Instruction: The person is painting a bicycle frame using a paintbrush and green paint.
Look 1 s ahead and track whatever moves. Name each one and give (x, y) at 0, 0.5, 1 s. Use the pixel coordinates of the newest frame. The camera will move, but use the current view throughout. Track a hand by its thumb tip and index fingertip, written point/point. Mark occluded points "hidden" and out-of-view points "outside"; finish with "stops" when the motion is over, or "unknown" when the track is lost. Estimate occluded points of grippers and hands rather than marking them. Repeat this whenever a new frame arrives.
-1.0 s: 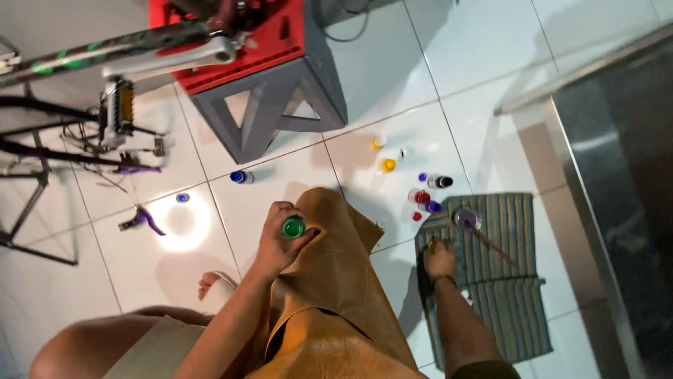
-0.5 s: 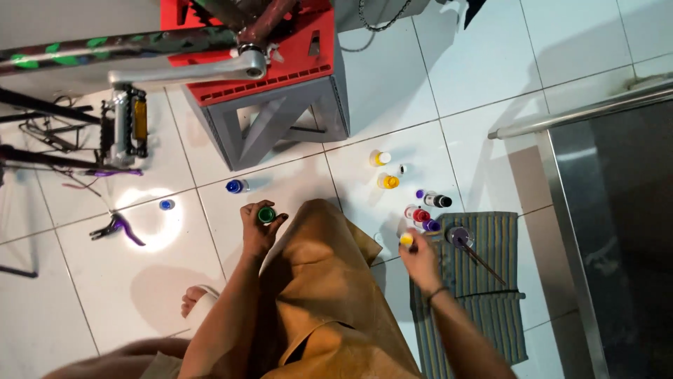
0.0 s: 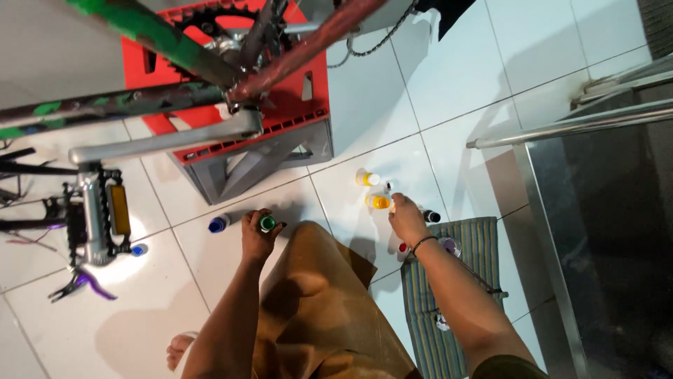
right hand: (391, 213)/(394, 197) (387, 207)/(390, 190) (383, 208)/(382, 206)

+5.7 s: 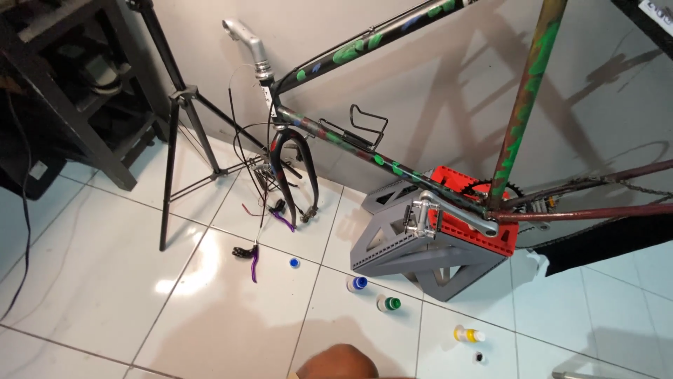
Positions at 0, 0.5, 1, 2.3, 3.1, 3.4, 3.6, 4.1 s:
yellow paint bottle: hidden hidden outside outside (411, 369) (427, 343) (407, 330) (417, 339)
small white and yellow bottle cap: hidden hidden hidden outside (428, 376) (432, 342) (411, 329) (422, 337)

